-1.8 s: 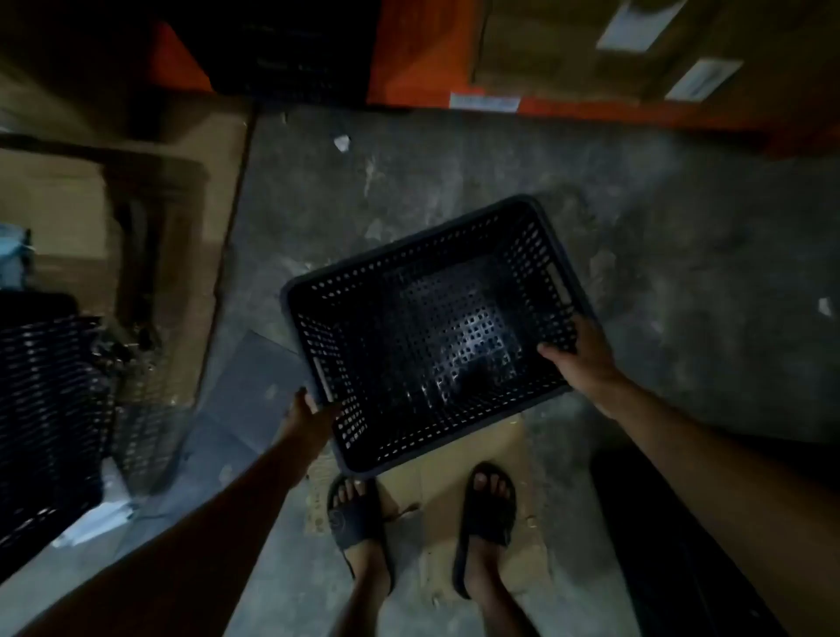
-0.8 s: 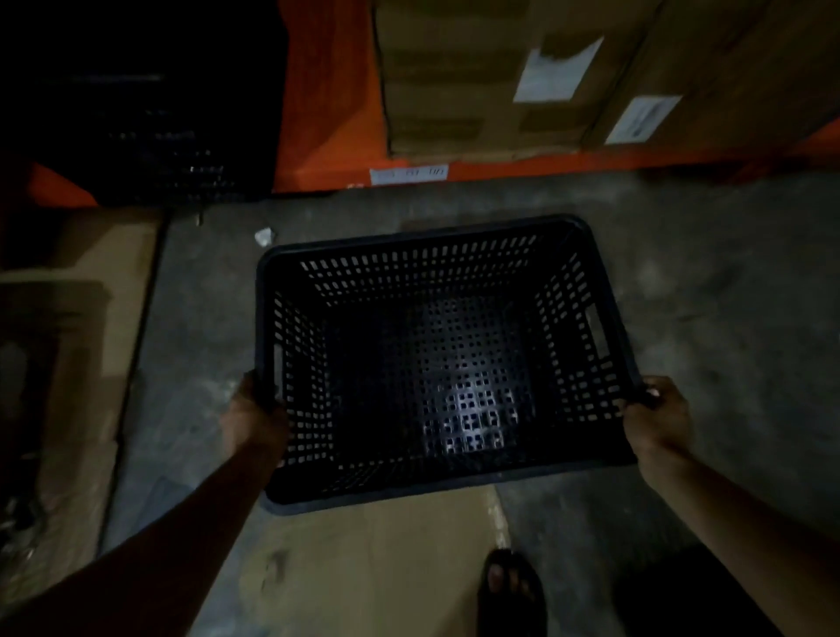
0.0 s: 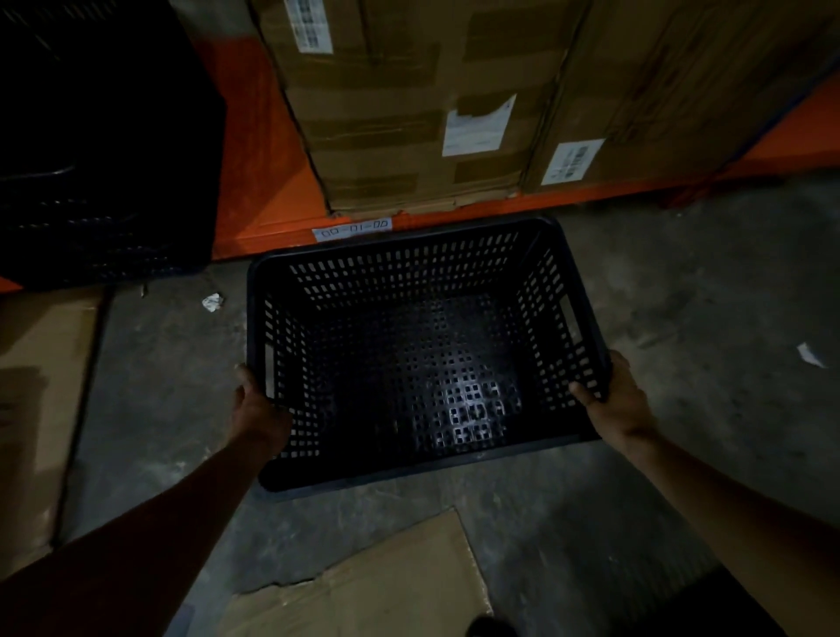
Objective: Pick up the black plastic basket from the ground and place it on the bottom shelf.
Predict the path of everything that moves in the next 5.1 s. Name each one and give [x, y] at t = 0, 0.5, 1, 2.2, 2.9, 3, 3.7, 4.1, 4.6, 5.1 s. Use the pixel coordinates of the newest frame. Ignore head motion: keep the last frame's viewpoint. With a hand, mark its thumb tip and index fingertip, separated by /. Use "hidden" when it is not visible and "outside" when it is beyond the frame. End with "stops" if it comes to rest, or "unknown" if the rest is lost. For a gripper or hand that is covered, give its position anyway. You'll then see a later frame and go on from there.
black perforated plastic basket: outside outside outside outside [494, 385] [455, 347] [440, 283] [428, 295] stops
left hand: [285, 412]/[243, 364] [419, 506]/[406, 442] outside outside [31, 492]/[10, 482] [55, 437]/[32, 452] [83, 363]/[50, 384] [67, 386]/[36, 391] [74, 379]/[43, 387] [86, 381]/[47, 396]
right hand: [569, 382]/[597, 356] [675, 539]/[736, 484] outside unknown

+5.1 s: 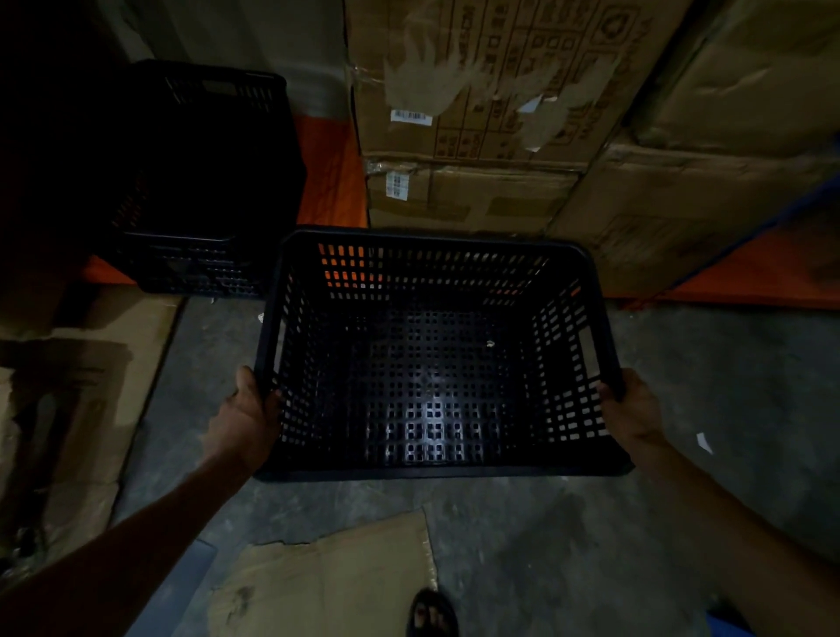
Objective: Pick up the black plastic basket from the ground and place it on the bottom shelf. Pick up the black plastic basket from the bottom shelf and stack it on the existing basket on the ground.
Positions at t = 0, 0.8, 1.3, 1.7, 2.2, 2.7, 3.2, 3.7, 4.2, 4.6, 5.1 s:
black perforated plastic basket: [440, 357] [443, 358] [448, 353] [451, 358] [452, 357] [456, 361] [449, 355] [448, 353] [453, 359] stops
left hand: [278, 390]/[258, 393] [275, 390]/[259, 391] [282, 388]/[264, 390] [284, 387]/[265, 388] [284, 388]/[267, 387] [289, 387]/[272, 386] [284, 387]/[265, 388] [285, 387]/[265, 390] [284, 391]/[242, 354] [14, 452]/outside outside
right hand: [605, 387]/[604, 381] [607, 387]/[607, 384] [609, 382]/[611, 381] [613, 394]/[618, 390] [615, 393]/[629, 390] [615, 404]/[630, 399] [609, 383]/[624, 377] [610, 389]/[627, 382] [514, 384]/[546, 353] [235, 371]/[275, 324] outside/[47, 223]

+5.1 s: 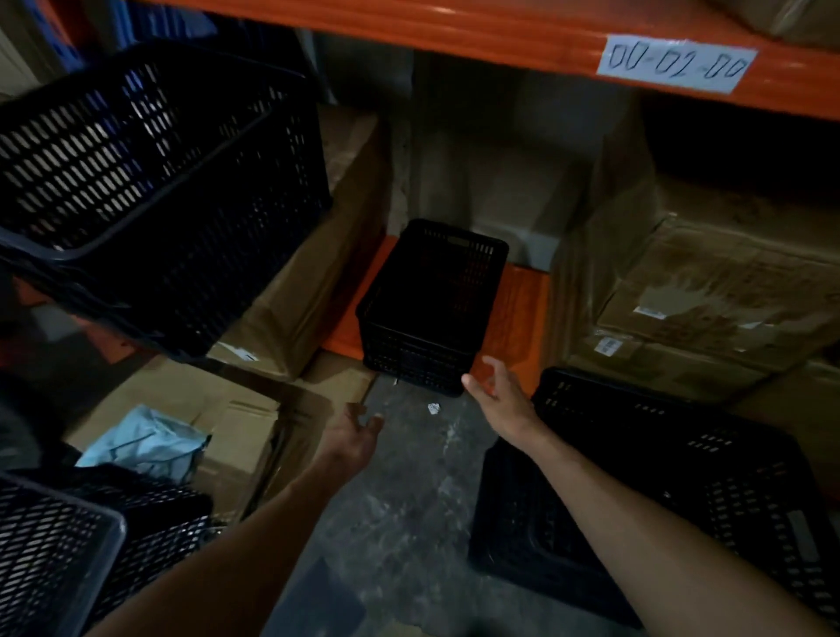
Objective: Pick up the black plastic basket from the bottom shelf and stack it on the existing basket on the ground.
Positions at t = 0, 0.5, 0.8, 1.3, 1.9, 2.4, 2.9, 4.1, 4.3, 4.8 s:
black perforated plastic basket: [433, 305] [433, 305] [430, 302] [416, 330] [376, 324] [510, 408] [728, 458] [717, 457] [722, 465] [724, 469]
left hand: [381, 415]/[365, 414] [422, 348]/[410, 355] [428, 330]/[408, 346] [407, 361]/[408, 359] [321, 428]/[325, 416] [227, 519]/[223, 553] [571, 400]/[551, 403] [622, 387]/[578, 373] [626, 396]/[580, 378] [611, 416]/[562, 376]
right hand: [465, 372]/[482, 355] [475, 326]/[492, 317] [475, 325]/[485, 317] [463, 351]/[474, 339] [460, 422]/[482, 383] outside outside outside outside outside

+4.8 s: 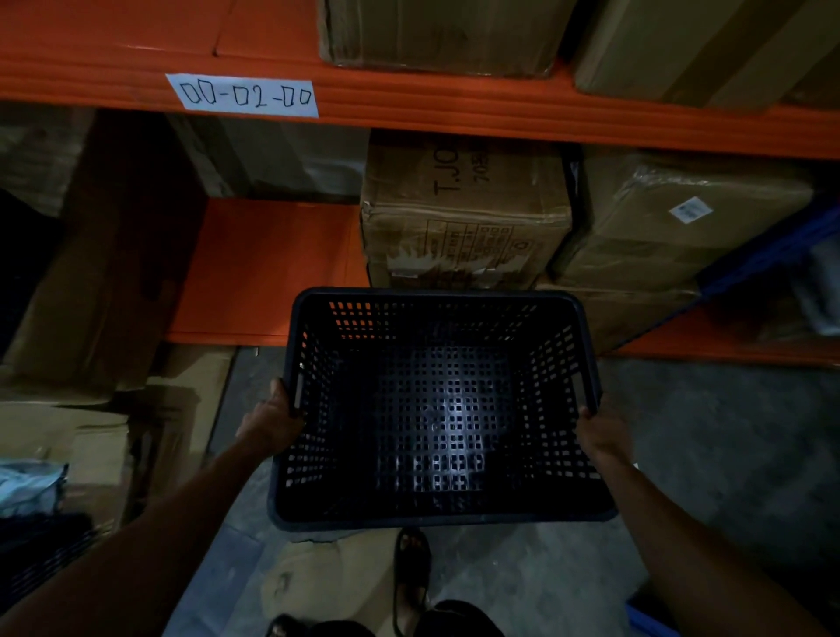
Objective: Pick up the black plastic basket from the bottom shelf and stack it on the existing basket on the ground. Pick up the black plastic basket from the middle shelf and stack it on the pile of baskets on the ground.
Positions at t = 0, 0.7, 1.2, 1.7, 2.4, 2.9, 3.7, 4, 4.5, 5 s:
black perforated plastic basket: [441, 407] [440, 406] [438, 442] stops
black perforated plastic basket: [20, 269] [20, 269] [20, 269] [20, 269] outside outside outside [55, 411] [401, 414] [451, 377]
left hand: [306, 418]/[281, 385] [297, 416]/[280, 387] [253, 435]/[217, 411] outside outside outside outside outside outside [194, 402]/[185, 357]
right hand: [585, 408]/[605, 398] [581, 408]/[601, 405] [408, 397]/[432, 361] outside/[17, 343] outside outside outside [351, 568]/[340, 546] [807, 626]/outside [746, 494]/[758, 499]

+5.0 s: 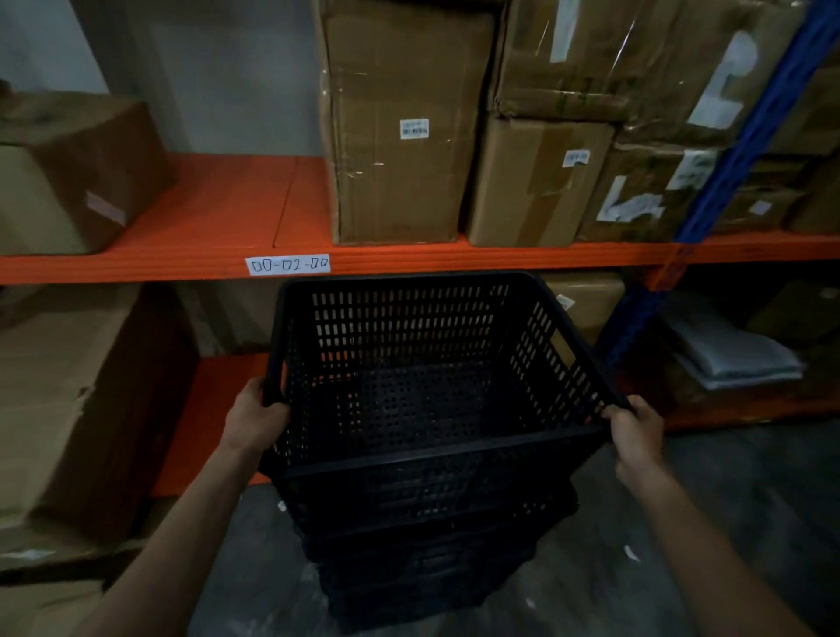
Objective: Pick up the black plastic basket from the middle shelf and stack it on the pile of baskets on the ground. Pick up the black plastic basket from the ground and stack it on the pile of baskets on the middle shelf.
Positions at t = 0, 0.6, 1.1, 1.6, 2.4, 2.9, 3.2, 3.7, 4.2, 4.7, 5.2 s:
black perforated plastic basket: [433, 401] [434, 403] [434, 409] [440, 404] [435, 471] stops
left hand: [288, 408]/[280, 387] [303, 439]/[283, 420] [304, 434]/[277, 411] [308, 424]/[289, 356] [230, 447]/[198, 419] outside outside outside outside outside unknown
right hand: [602, 413]/[604, 409] [619, 414]/[618, 406] [572, 391]/[603, 356] [586, 413]/[602, 339] [380, 396]/[385, 359] outside outside outside outside outside outside

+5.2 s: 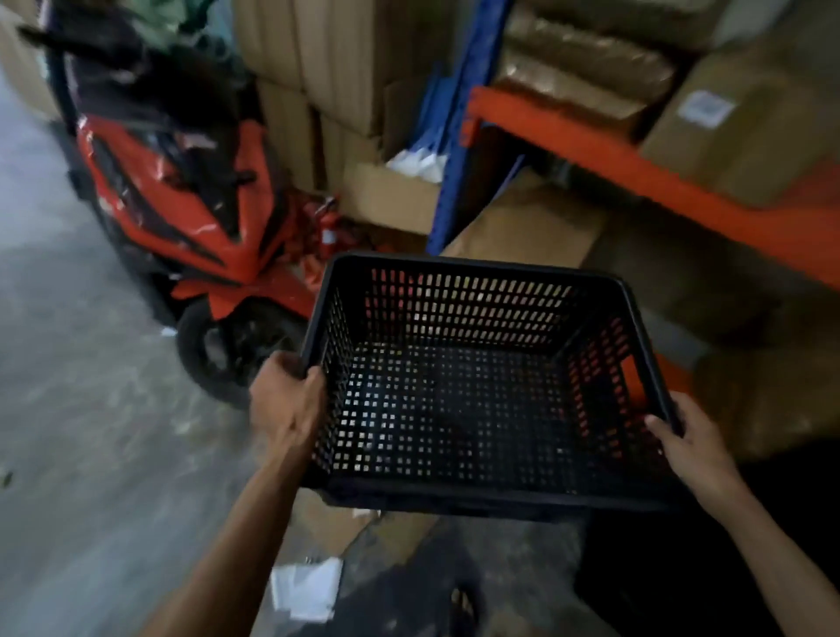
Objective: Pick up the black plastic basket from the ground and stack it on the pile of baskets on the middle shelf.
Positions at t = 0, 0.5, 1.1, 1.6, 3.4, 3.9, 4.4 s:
black perforated plastic basket: [486, 387] [820, 302] outside outside outside outside outside
left hand: [314, 366]/[308, 371] [696, 133]/[619, 148] outside outside unknown
right hand: [645, 417]/[644, 398] outside outside unknown

